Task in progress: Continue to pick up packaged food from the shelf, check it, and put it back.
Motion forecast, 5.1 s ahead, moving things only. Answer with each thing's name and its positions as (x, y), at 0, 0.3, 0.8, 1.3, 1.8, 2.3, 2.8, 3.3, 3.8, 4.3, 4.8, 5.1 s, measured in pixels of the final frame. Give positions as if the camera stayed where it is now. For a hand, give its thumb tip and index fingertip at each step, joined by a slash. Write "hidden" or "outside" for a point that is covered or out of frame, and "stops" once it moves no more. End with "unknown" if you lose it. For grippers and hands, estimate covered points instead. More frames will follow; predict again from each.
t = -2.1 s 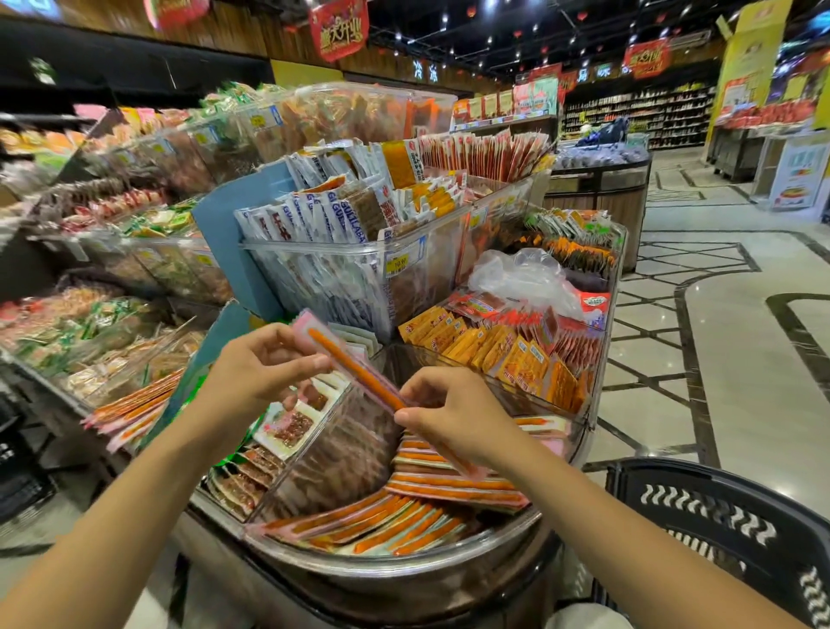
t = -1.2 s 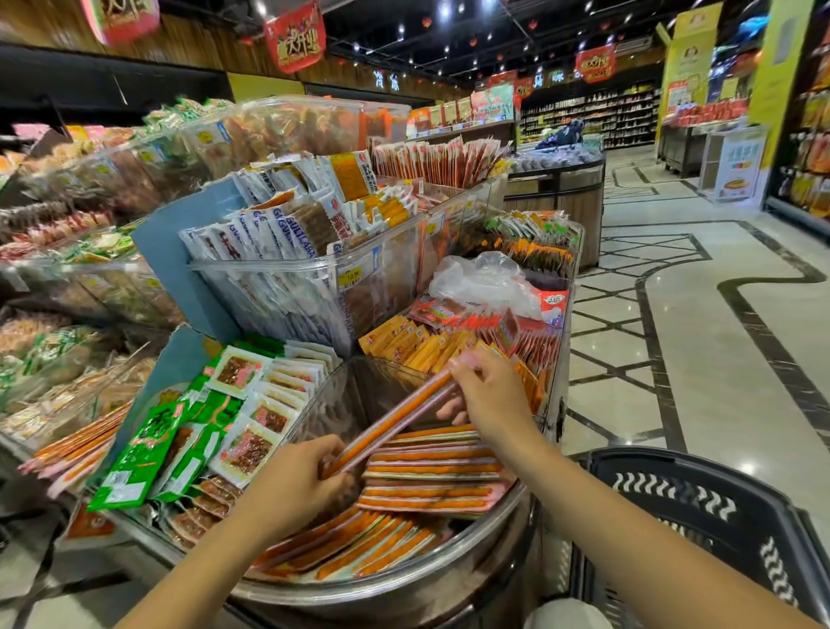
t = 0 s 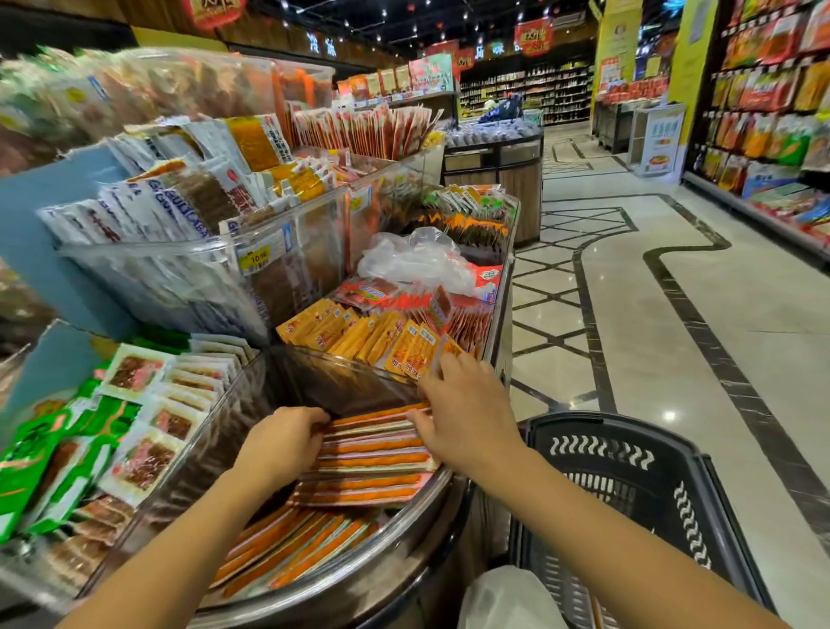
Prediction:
pink-wrapped orange snack stick: (376, 416) (293, 446) (293, 446) (293, 446) (293, 446) hidden hidden hidden hidden hidden hidden hidden
cream-wrapped orange snack stick: hidden hidden hidden (286, 564) (295, 455) (327, 429) (330, 428) (335, 423) (322, 416) (331, 376) (257, 410) (313, 381)
left hand: (322, 426)/(335, 411) (246, 409)/(255, 398) (211, 435)/(211, 398) (214, 432)/(213, 396) (215, 430)/(214, 395) (215, 431)/(213, 392) (227, 439)/(225, 404) (309, 505)/(309, 492) (297, 492)/(302, 485) (277, 474)/(274, 473) (140, 410)/(151, 408) (232, 433)/(237, 421)
right hand: (403, 404)/(421, 388) (353, 416)/(360, 403) (286, 548)/(256, 556) (261, 574)/(252, 555) (233, 443)/(277, 434) (295, 340)/(297, 375) (316, 323)/(298, 318) (343, 299)/(321, 341) (293, 424)/(300, 436) (303, 403)/(328, 402) (244, 426)/(254, 413) (287, 375)/(305, 383)

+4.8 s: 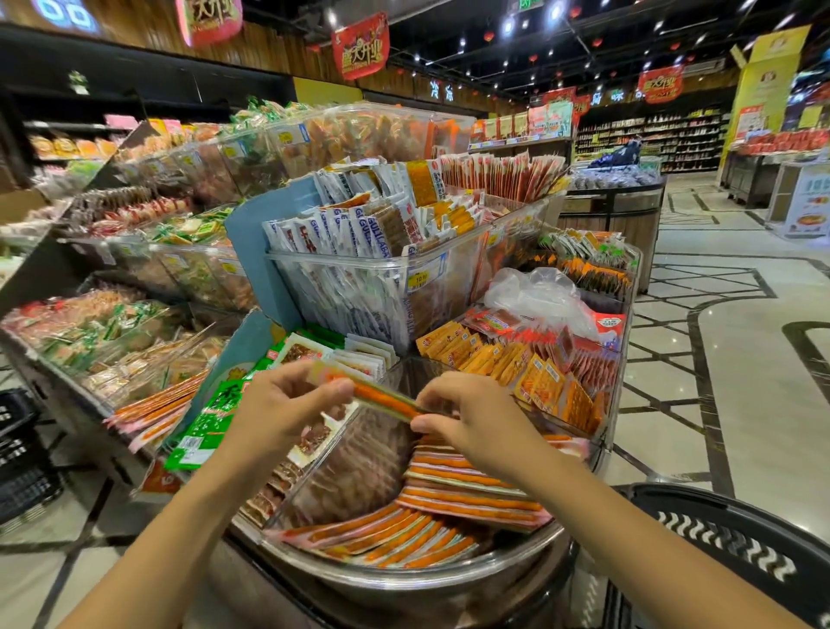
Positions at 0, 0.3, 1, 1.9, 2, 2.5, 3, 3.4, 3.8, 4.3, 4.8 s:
cream-wrapped orange snack stick: (405, 409) (451, 393) (484, 430) (504, 438) (505, 439) (505, 439) (506, 440) (506, 440) (506, 440) (506, 440) hidden
yellow-wrapped orange snack stick: hidden hidden hidden hidden hidden hidden hidden hidden (377, 550) (411, 440) (429, 426)
left hand: (350, 387)/(352, 388) (396, 422)/(401, 413) (440, 461)/(435, 450) (452, 441)/(456, 424) (453, 443)/(457, 431) (454, 435)/(458, 417) (360, 415)/(358, 391) (362, 415)/(358, 391) (361, 415)/(358, 390) (363, 415)/(359, 390) (364, 418)/(363, 395)
right hand: (409, 418)/(415, 409) (444, 383)/(459, 392) (544, 370)/(520, 387) (529, 429)/(542, 426) (531, 426)/(545, 425) (533, 434)/(548, 435) (417, 450)/(410, 440) (390, 534)/(359, 530) (383, 549)/(366, 533) (403, 407)/(413, 407) (460, 336)/(438, 370)

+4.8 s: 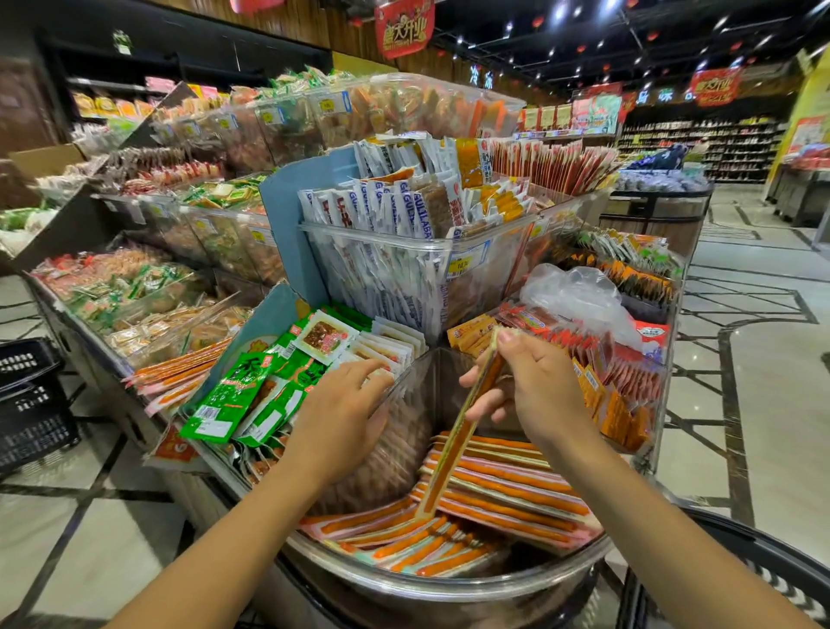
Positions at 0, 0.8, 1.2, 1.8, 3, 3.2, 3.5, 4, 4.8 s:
yellow-wrapped orange snack stick: (463, 425) (468, 409) (482, 414) (483, 382) (547, 431) (555, 436) (552, 441) (547, 444) (533, 447)
left hand: (388, 407)/(389, 383) (454, 477)/(455, 462) (439, 459)/(438, 457) (376, 371)/(374, 374) (453, 432)/(452, 422) (459, 432)/(460, 422) (462, 435)/(468, 432) (466, 430)/(475, 409) (380, 403)/(386, 379)
right hand: (506, 331)/(478, 365) (470, 388)/(472, 403) (466, 424)/(465, 401) (473, 396)/(486, 398) (588, 408)/(574, 395) (578, 430)/(579, 423) (571, 449)/(578, 448) (563, 443)/(574, 442) (414, 538)/(378, 536)

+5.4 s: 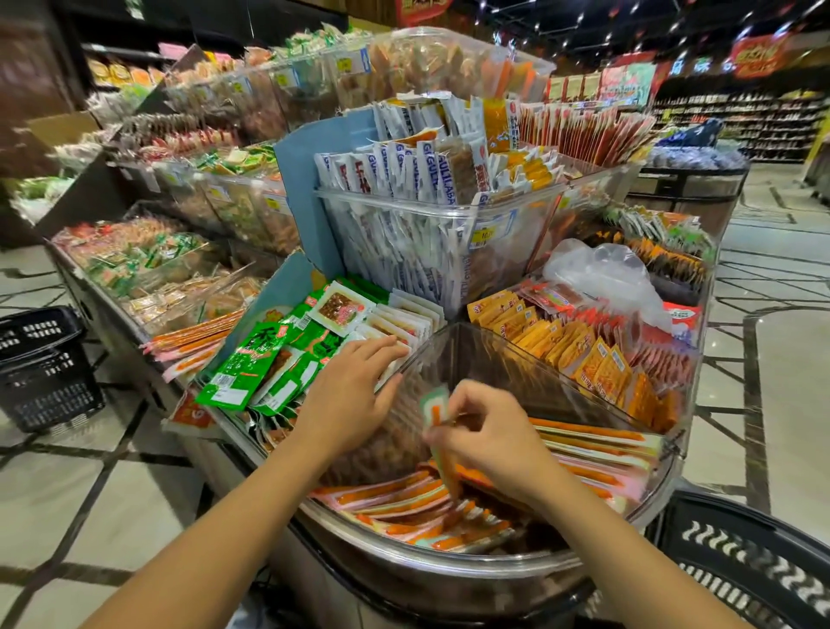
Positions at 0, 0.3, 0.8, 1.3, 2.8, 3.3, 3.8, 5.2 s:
teal-wrapped orange snack stick: (442, 447) (493, 410) (530, 404) (540, 399) (539, 333) (579, 341) (595, 384) (593, 421)
left hand: (398, 376)/(404, 351) (400, 376)/(405, 349) (453, 421)/(448, 411) (475, 458)/(474, 472) (380, 388)/(376, 358) (451, 424)/(454, 416) (444, 422)/(446, 425) (490, 416)/(491, 385)
right hand: (423, 437)/(444, 428) (502, 338)/(503, 356) (578, 304)/(552, 338) (540, 351)/(534, 358) (503, 345)/(519, 343) (532, 340)/(538, 341) (597, 343)/(612, 346) (593, 419)/(620, 410)

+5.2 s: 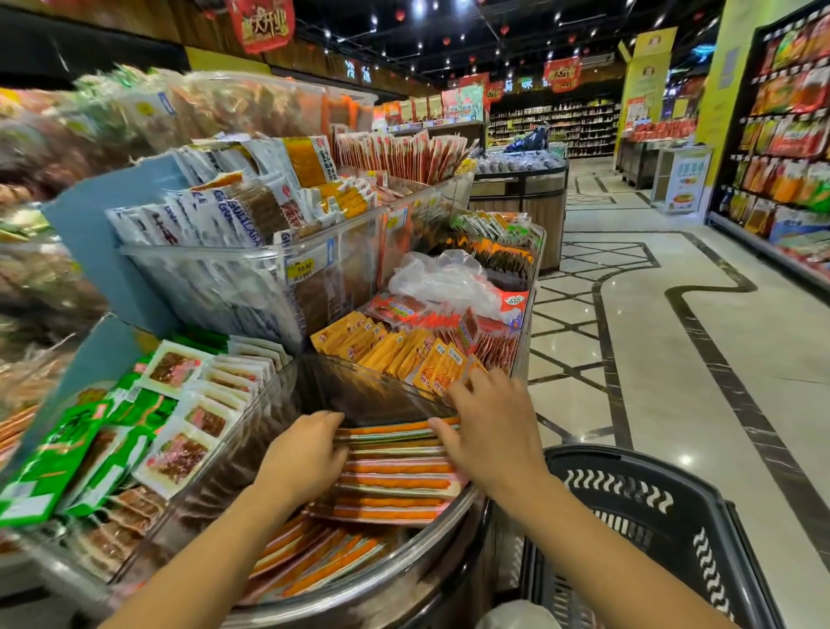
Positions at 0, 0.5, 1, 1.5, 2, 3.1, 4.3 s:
teal-wrapped orange snack stick: (389, 428) (347, 445) stops
pink-wrapped orange snack stick: hidden hidden hidden (34, 546) (92, 511) (197, 438) (213, 374)
left hand: (349, 438)/(349, 407) (251, 440)/(258, 394) (257, 448)/(259, 394) (258, 449)/(261, 390) (259, 448)/(261, 397) (335, 498)/(334, 492) (285, 451)/(285, 424)
right hand: (426, 418)/(448, 403) (295, 505)/(282, 498) (293, 578)/(269, 572) (258, 465)/(300, 469) (349, 332)/(344, 373) (357, 367)/(371, 393) (361, 338)/(367, 350)

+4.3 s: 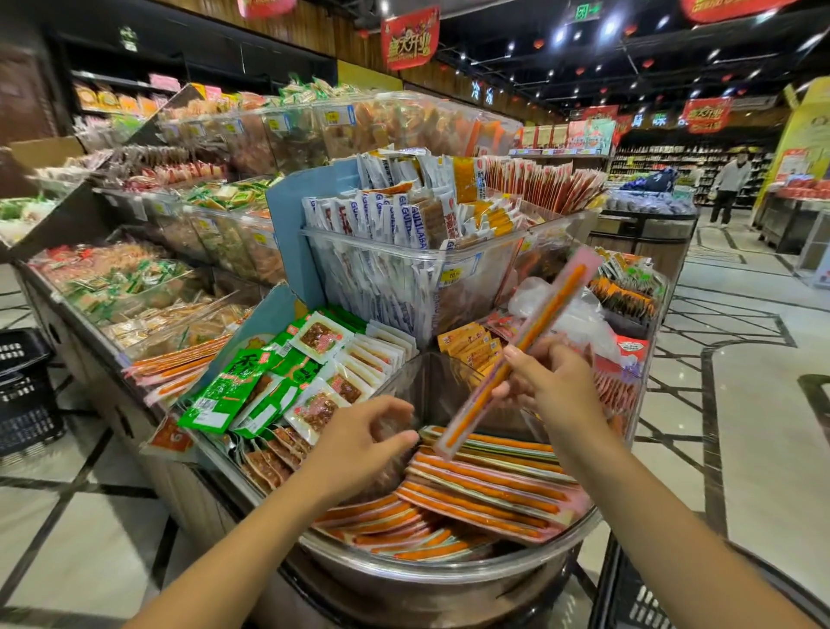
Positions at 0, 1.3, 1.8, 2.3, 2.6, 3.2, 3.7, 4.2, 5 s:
pink-wrapped orange snack stick: (517, 353) (565, 426) (576, 430) (505, 437) (505, 437) (505, 437) hidden hidden hidden
teal-wrapped orange snack stick: hidden hidden hidden hidden hidden (442, 481) (485, 445) (490, 417) (472, 431)
left hand: (417, 432)/(419, 408) (435, 421)/(441, 417) (453, 433)/(463, 415) (377, 407)/(385, 378) (385, 403)/(384, 377) (386, 400)/(384, 375) (463, 443)/(456, 438) (463, 490)/(455, 479) (441, 457)/(439, 446)
right hand: (510, 348)/(512, 361) (545, 430)/(562, 433) (549, 426)/(566, 435) (479, 445)/(479, 434) (430, 537)/(401, 527) (413, 466)/(426, 450) (504, 367)/(519, 347) (548, 343)/(528, 345) (449, 439)/(438, 422)

